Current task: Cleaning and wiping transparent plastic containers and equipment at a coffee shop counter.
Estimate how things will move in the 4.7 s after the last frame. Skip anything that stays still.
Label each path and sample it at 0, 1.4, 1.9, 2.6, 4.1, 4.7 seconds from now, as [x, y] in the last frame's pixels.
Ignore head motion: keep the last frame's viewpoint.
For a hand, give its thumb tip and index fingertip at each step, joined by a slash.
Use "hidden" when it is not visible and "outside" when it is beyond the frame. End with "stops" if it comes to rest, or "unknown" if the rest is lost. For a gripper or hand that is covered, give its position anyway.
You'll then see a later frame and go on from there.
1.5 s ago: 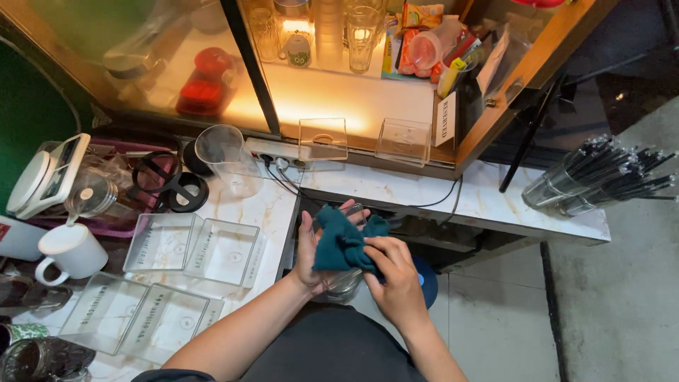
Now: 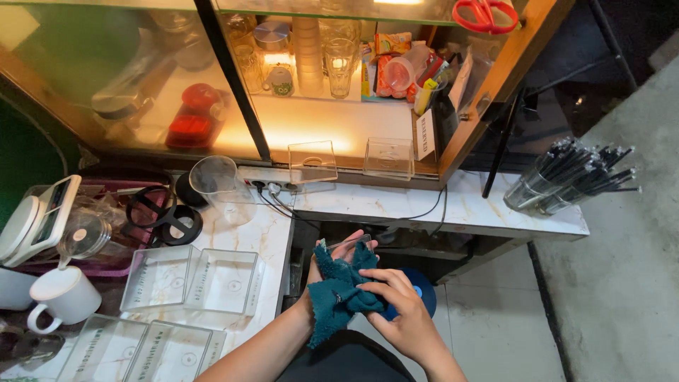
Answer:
teal cleaning cloth: [342, 292] [341, 285] [346, 285] [342, 288] [346, 283] [369, 274]
clear square plastic lid: [346, 263] [348, 274] [354, 273] [348, 273] [354, 260] [334, 255]
left hand: [320, 237]/[361, 231] [341, 270]/[353, 234] [347, 277]/[360, 230] [341, 277]/[354, 230] [325, 240]/[364, 225] [328, 247]/[342, 220]
right hand: [368, 314]/[361, 288] [400, 283]/[393, 285] [359, 338]/[356, 339] [370, 306]/[363, 302] [356, 287]/[353, 253] [369, 278]/[380, 229]

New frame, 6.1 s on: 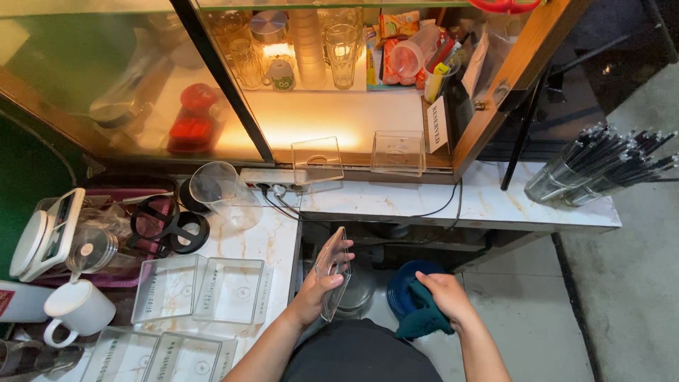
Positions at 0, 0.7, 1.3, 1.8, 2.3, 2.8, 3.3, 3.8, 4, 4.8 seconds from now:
teal cleaning cloth: [424, 313] [404, 263] [444, 231] [392, 274] [360, 269] [364, 254] [391, 257] [379, 294] [381, 284] [379, 290]
clear square plastic lid: [333, 274] [341, 279] [350, 298] [352, 284] [343, 258] [346, 302] [363, 273] [357, 280] [355, 280] [353, 257]
left hand: [337, 279]/[342, 231] [344, 287]/[353, 237] [348, 321]/[382, 267] [322, 255]/[385, 239] [298, 244]/[363, 230] [351, 285]/[370, 278] [364, 275]/[371, 268] [348, 265]/[350, 287] [352, 271]/[352, 291] [338, 250]/[351, 266]
right hand: [422, 269]/[420, 286] [410, 271]/[403, 276] [427, 306]/[421, 296] [352, 321]/[349, 289] [335, 340]/[331, 275] [357, 292]/[347, 275] [398, 249]/[396, 243] [392, 270]/[382, 275] [398, 259]/[387, 263] [391, 265]/[383, 267]

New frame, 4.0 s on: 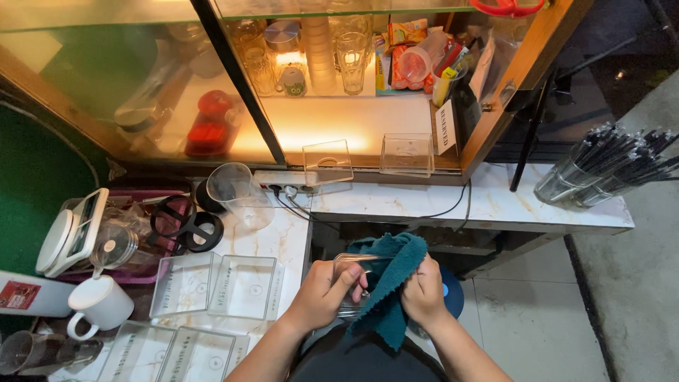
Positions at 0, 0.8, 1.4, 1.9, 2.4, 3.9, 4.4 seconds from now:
teal cleaning cloth: [388, 284] [387, 291] [387, 276] [384, 264] [381, 278] stops
clear square plastic lid: [363, 278] [361, 257] [366, 260] [366, 251] [367, 248] stops
left hand: [359, 268]/[360, 289] [346, 249]/[359, 266] [355, 253]/[366, 271] [356, 245]/[364, 263] [348, 235]/[359, 254] [351, 234]/[352, 248] [346, 231]/[351, 243]
right hand: [405, 260]/[394, 264] [398, 267]/[390, 269] [402, 257]/[396, 260] [402, 237]/[394, 241] [396, 252]/[387, 254] [394, 250]/[390, 255] [390, 262]/[385, 264]

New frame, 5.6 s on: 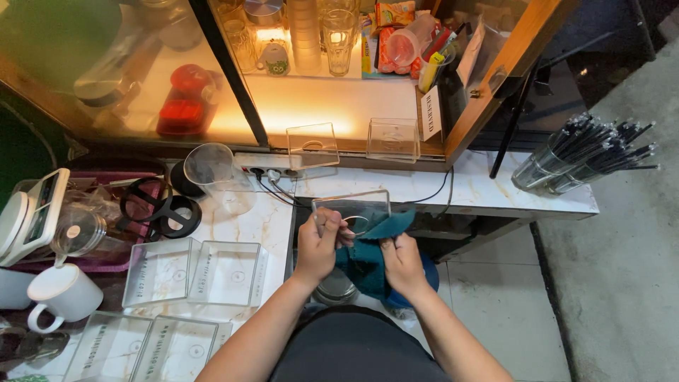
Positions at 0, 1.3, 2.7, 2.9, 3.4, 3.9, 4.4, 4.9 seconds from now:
teal cleaning cloth: [370, 253] [378, 252] [374, 248] [373, 249] [381, 255] [369, 255] [371, 251] [358, 269]
left hand: [341, 219]/[344, 230] [353, 237]/[344, 250] [348, 239]/[337, 251] [348, 235]/[340, 246] [330, 229]/[315, 205] [346, 235]/[341, 241] [344, 234]/[338, 243] [335, 227]/[332, 237]
right hand: [385, 234]/[379, 233] [391, 228]/[389, 237] [389, 226]/[381, 223] [386, 229]/[379, 232] [384, 237]/[382, 237] [382, 236]/[379, 240] [383, 225]/[382, 234] [374, 241]/[373, 254]

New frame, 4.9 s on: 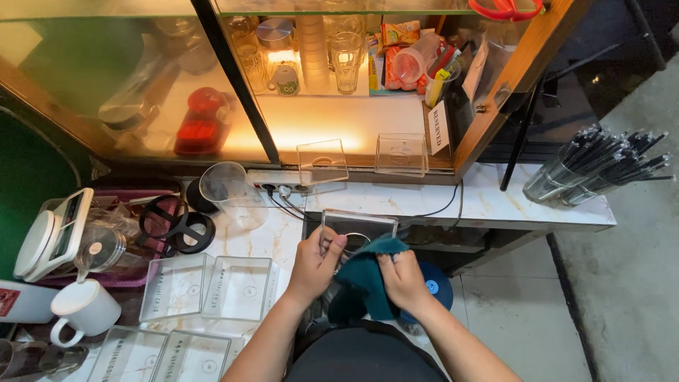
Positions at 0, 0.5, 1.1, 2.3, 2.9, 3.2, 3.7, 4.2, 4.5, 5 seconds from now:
teal cleaning cloth: [364, 279] [363, 283] [372, 267] [365, 291] [364, 277] [380, 263] [364, 284] [374, 270] [375, 277] [370, 277]
right hand: [380, 251]/[379, 264] [376, 258]/[374, 266] [386, 245]/[382, 245] [376, 262]/[374, 268] [376, 257]/[376, 267] [394, 236]/[394, 246] [379, 259]/[374, 263] [388, 245]/[386, 252] [387, 250]/[389, 262] [383, 252]/[380, 259]

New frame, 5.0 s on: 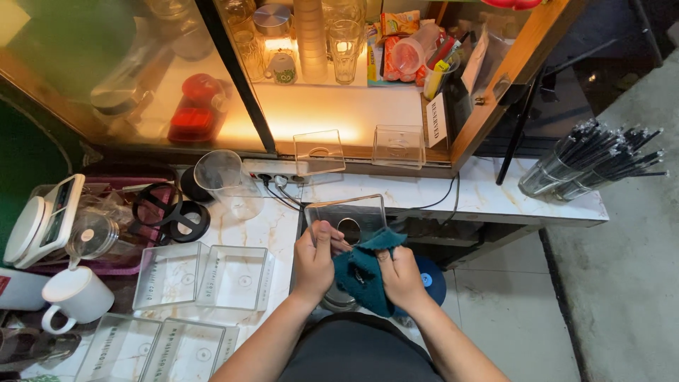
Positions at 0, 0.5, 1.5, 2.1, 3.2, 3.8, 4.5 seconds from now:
teal cleaning cloth: [366, 271] [397, 247] [379, 254] [381, 260] [367, 275] [387, 252] [359, 287]
clear square plastic lid: [347, 228] [362, 234] [355, 245] [357, 248] [350, 237] [358, 248] [350, 241]
left hand: [329, 229]/[342, 241] [343, 246]/[331, 222] [351, 251]/[340, 260] [353, 253]/[344, 263] [338, 238]/[336, 247] [350, 252]/[343, 247] [335, 240]/[332, 248]
right hand: [379, 245]/[376, 252] [400, 232]/[404, 236] [390, 230]/[386, 233] [391, 233]/[387, 237] [378, 252]/[373, 253] [392, 243]/[391, 239] [372, 263]/[370, 272]

